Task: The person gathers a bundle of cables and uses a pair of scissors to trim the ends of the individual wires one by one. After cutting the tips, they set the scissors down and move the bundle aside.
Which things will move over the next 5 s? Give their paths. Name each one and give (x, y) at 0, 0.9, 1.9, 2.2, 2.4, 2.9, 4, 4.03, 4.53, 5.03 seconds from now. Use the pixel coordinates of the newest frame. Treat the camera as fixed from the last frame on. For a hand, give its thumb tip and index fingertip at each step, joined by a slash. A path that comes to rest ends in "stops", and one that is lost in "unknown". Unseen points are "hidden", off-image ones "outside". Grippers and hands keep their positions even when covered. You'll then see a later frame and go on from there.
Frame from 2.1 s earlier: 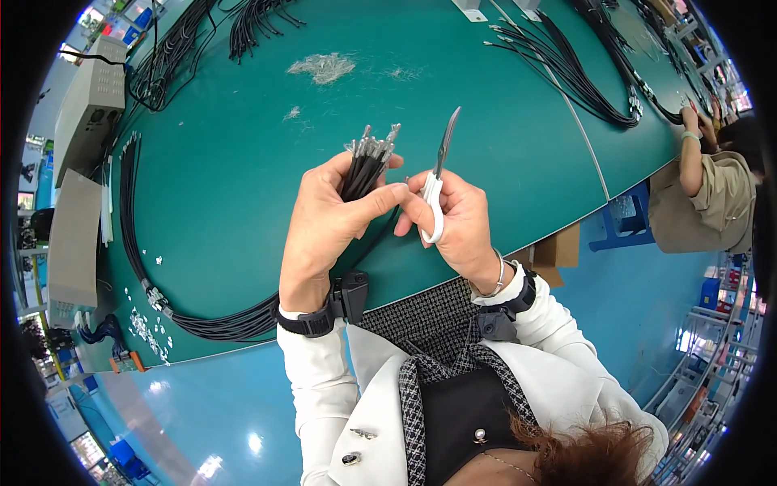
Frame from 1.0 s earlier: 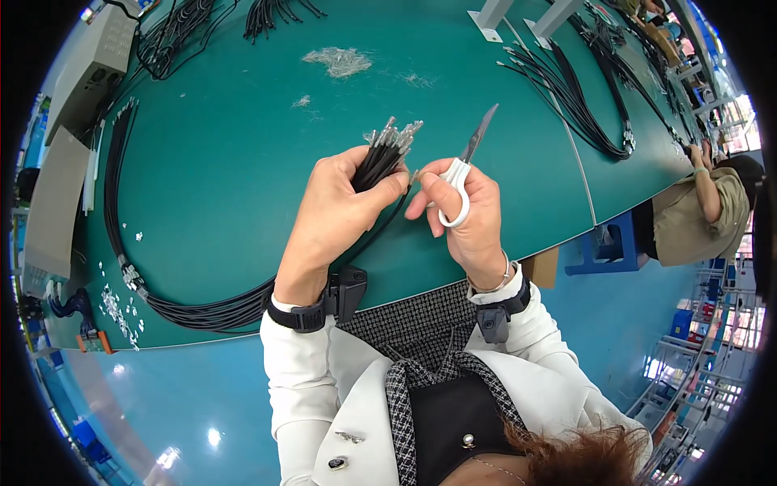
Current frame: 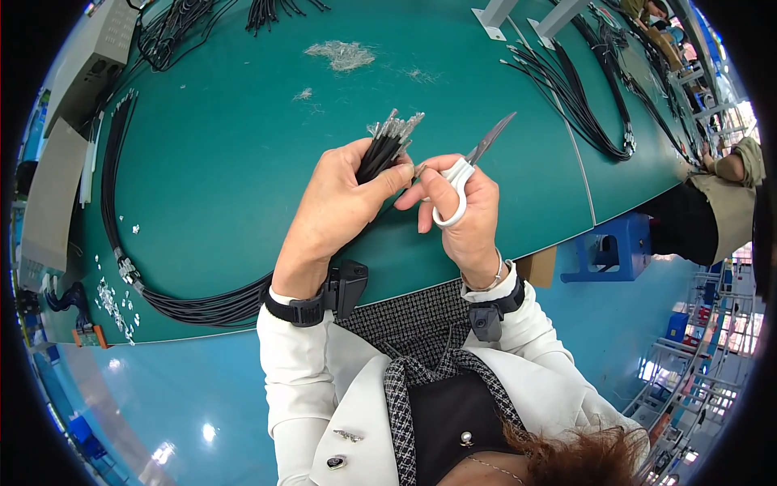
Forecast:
white-handled scissors: (465, 166) (470, 164) (457, 167) (461, 164) (460, 165) (467, 162) (473, 155) (472, 153) (449, 144) (450, 145)
bundle of black cables: (209, 311) (211, 310) (213, 309) (212, 309) (211, 309) (224, 296) (207, 316) (207, 316) (211, 313) (213, 311)
left hand: (410, 171)/(403, 172) (410, 167)/(403, 170) (418, 170)/(409, 166) (403, 166)/(396, 166) (400, 164)/(396, 168) (414, 170)/(406, 157) (391, 161)/(390, 165) (392, 162)/(391, 165) (400, 167)/(396, 169) (398, 172)/(392, 169)
right hand: (430, 171)/(417, 171) (431, 168)/(418, 164) (418, 177)/(410, 173) (424, 172)/(415, 166) (422, 171)/(413, 164) (432, 172)/(422, 168) (444, 155)/(428, 161) (443, 155)/(427, 161) (423, 163)/(413, 172) (421, 162)/(412, 171)

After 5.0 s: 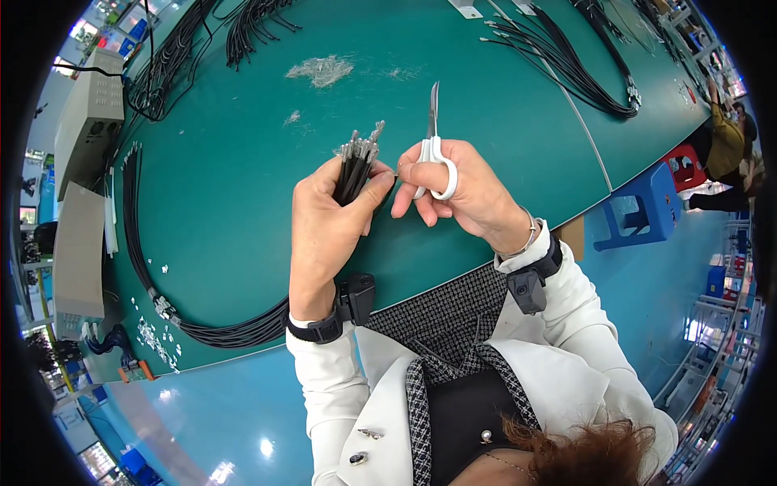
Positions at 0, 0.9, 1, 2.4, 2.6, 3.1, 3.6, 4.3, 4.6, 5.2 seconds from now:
white-handled scissors: (433, 141) (453, 136) (446, 140) (442, 197) (436, 210) (429, 212) (429, 210) (429, 207) (440, 207) (425, 213)
right hand: (406, 164)/(402, 174) (421, 164)/(420, 165) (416, 168)/(414, 169) (432, 228)/(431, 225) (431, 243)/(427, 240) (431, 236)/(429, 244) (433, 229)/(426, 241) (430, 228)/(426, 237) (444, 229)/(434, 237) (427, 239)/(426, 244)

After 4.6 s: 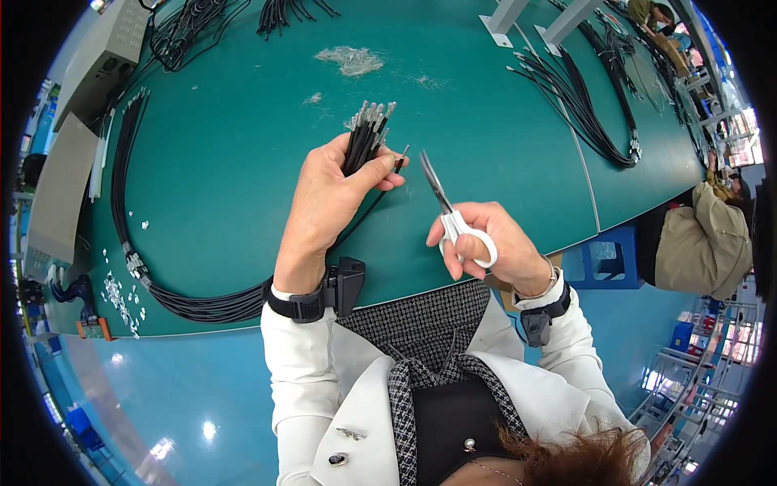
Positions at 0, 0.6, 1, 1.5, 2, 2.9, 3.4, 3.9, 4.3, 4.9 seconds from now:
white-handled scissors: (449, 214) (433, 217) (433, 216) (433, 215) (433, 215) (454, 194) (483, 165) (424, 165) (416, 179) (429, 169)
left hand: (393, 155)/(389, 157) (391, 158)/(390, 156) (392, 158)/(391, 157) (394, 158)/(390, 158) (395, 158)/(392, 158) (382, 148)/(378, 150) (379, 145)/(372, 152) (380, 154)/(379, 153) (374, 163)/(380, 168) (388, 182)/(394, 172)
right hand: (452, 235)/(435, 242) (433, 241)/(425, 248) unknown

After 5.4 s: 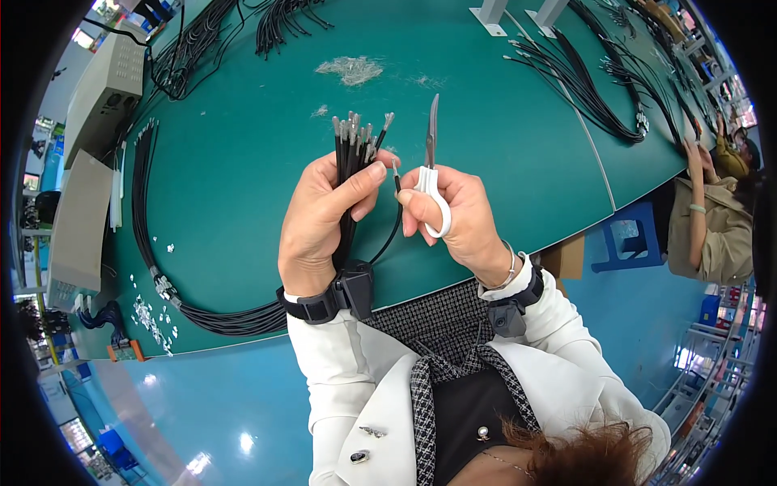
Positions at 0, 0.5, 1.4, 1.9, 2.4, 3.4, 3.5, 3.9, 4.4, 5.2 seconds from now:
white-handled scissors: (429, 169) (422, 173) (466, 206) (458, 210) (459, 206) (457, 202) (457, 202) (456, 200) (455, 197) (444, 197)
left hand: (383, 169)/(391, 168) (399, 178)/(398, 176) (408, 168)/(404, 170) (405, 175)/(404, 174) (406, 180)/(406, 175) (407, 177)/(406, 176) (407, 178)/(406, 176) (409, 178)/(407, 176) (405, 170)/(404, 171) (396, 160)/(396, 161)
right hand: (403, 194)/(398, 191) (400, 199)/(392, 200) (468, 240)/(451, 232) (509, 231)/(457, 258) (515, 222)/(464, 259) (518, 214)/(462, 257) (517, 213)/(463, 257) (512, 216)/(462, 253) (490, 216)/(458, 243) (471, 212)/(450, 237)

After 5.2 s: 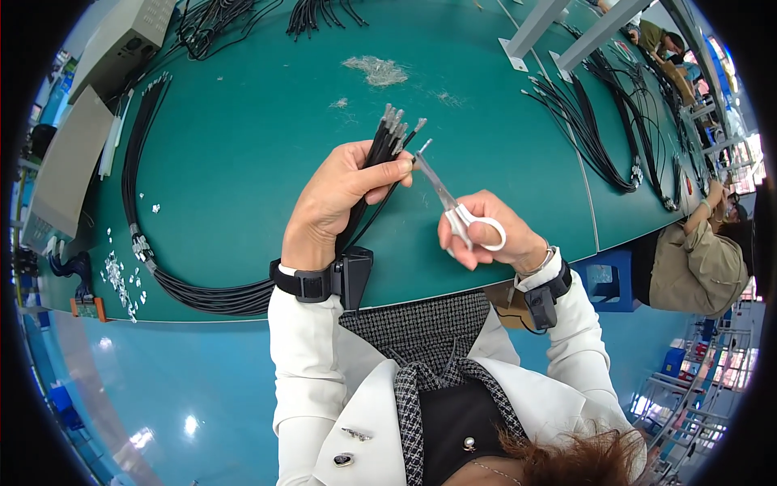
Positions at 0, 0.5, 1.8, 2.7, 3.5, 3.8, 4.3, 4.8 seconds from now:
left hand: (413, 163)/(410, 165) (404, 160)/(402, 158) (389, 165)/(397, 163) (397, 174)/(403, 169) (393, 165)/(400, 163) (390, 162)/(399, 159) (379, 167)/(393, 162) (377, 168)/(392, 162)
right hand: (479, 225)/(447, 247) (469, 232)/(438, 249) (510, 220)/(440, 266) (507, 221)/(448, 260) (510, 226)/(454, 252) (515, 231)/(452, 258) (507, 232)/(446, 255) (504, 233)/(446, 250)

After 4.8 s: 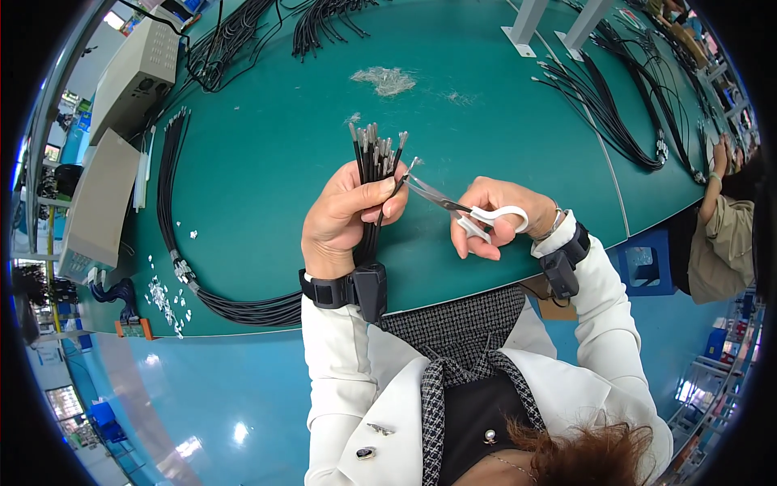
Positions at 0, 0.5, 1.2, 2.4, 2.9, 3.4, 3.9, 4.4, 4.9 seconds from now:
white-handled scissors: (456, 208) (455, 205) (475, 193) (479, 170) (483, 154) (459, 168) (454, 167) (467, 160) (473, 158)
left hand: (387, 182)/(402, 174) (389, 184)/(404, 177) (404, 174)/(407, 167) (423, 178)/(427, 174) (425, 187)/(426, 179) (428, 191)/(419, 170) (415, 180)/(409, 173) (414, 175)/(412, 175) (414, 173)/(412, 172)
right hand: (513, 234)/(466, 252) (511, 230)/(466, 249) (511, 227)/(476, 232) (452, 180)/(449, 180) (456, 162)/(450, 162) (434, 188)/(429, 187) (427, 189)/(422, 187) (433, 174)/(428, 169) (439, 169)/(433, 164)

